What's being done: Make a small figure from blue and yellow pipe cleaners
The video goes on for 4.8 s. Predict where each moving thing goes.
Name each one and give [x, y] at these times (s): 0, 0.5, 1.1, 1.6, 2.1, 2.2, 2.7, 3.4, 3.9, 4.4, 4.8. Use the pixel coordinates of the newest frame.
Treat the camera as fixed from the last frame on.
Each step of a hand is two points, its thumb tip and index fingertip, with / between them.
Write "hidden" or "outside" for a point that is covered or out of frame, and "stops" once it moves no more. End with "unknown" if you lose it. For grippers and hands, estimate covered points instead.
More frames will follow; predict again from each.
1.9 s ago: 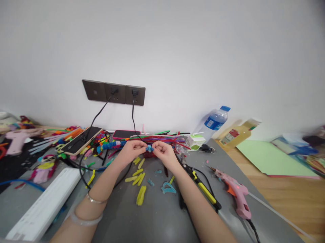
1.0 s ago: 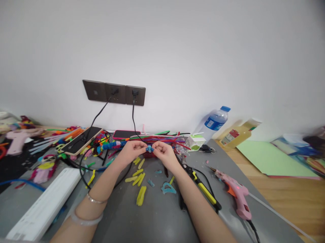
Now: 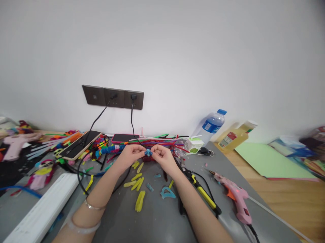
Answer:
small blue pipe cleaner figure: [148, 153] [148, 152] [148, 152] [148, 153] [148, 153] [148, 153] [148, 153] [146, 152] [148, 153] [145, 149] [143, 148]
pink hot glue gun: [234, 190] [234, 190] [234, 190] [234, 190] [234, 190] [234, 190] [234, 190] [234, 190] [250, 183] [268, 174] [178, 132]
left hand: [149, 153]/[147, 154] [148, 152]/[146, 154] [149, 152]/[146, 154] [149, 153]/[147, 155] [149, 153]/[147, 155] [149, 153]/[147, 154] [148, 153]/[146, 155] [147, 152]/[145, 152] [149, 154]/[146, 153] [144, 149]/[143, 150] [143, 147]/[141, 147]
right hand: [150, 153]/[151, 154] [150, 153]/[151, 154] [150, 153]/[151, 154] [150, 153]/[152, 154] [149, 154]/[151, 154] [149, 154]/[151, 154] [149, 154]/[152, 154] [192, 166]/[197, 171] unknown

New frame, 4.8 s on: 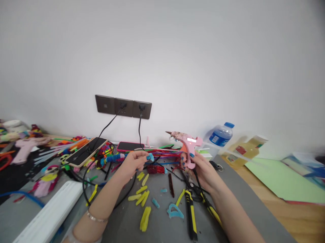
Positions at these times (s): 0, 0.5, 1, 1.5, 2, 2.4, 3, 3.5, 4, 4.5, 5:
pink hot glue gun: [188, 143] [181, 158] [181, 163] [181, 162] [181, 162] [181, 162] [180, 162] [179, 162] [183, 162] stops
left hand: [151, 157]/[148, 157] [151, 156]/[147, 156] [149, 155]/[147, 156] [150, 157]/[147, 157] [149, 155]/[146, 156] [147, 154]/[145, 155] [147, 152]/[145, 154] [147, 152]/[145, 154] [148, 155]/[146, 156] stops
right hand: [189, 154]/[186, 158] [183, 165]/[170, 168] [183, 173]/[172, 178] [184, 173]/[175, 179] [184, 174]/[173, 179] [183, 174]/[173, 180] [184, 174]/[173, 180] [183, 175]/[173, 180] [188, 172]/[173, 177] [187, 173]/[175, 180] [188, 174]/[176, 181]

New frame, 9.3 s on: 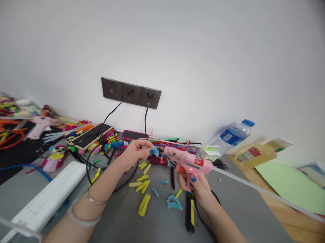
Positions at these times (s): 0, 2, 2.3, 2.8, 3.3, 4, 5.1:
small blue pipe cleaner figure: [155, 151] [153, 148] [152, 147] [149, 145] [153, 147] [156, 151] [156, 151]
pink hot glue gun: [190, 163] [268, 225] stops
short yellow pipe cleaner piece: [143, 165] [143, 165] [143, 165] [142, 166] [150, 158] [160, 152] [159, 152]
left hand: [154, 151]/[152, 151] [151, 148]/[150, 146] [150, 147]/[149, 145] [148, 146]/[147, 145] [153, 148]/[150, 147] [156, 152]/[154, 153] [157, 151]/[154, 152]
right hand: [192, 174]/[177, 176] [227, 202]/[241, 217] [166, 178]/[168, 183] [145, 166]/[142, 167] [151, 161]/[147, 161] [160, 151]/[161, 153] [158, 152]/[159, 153]

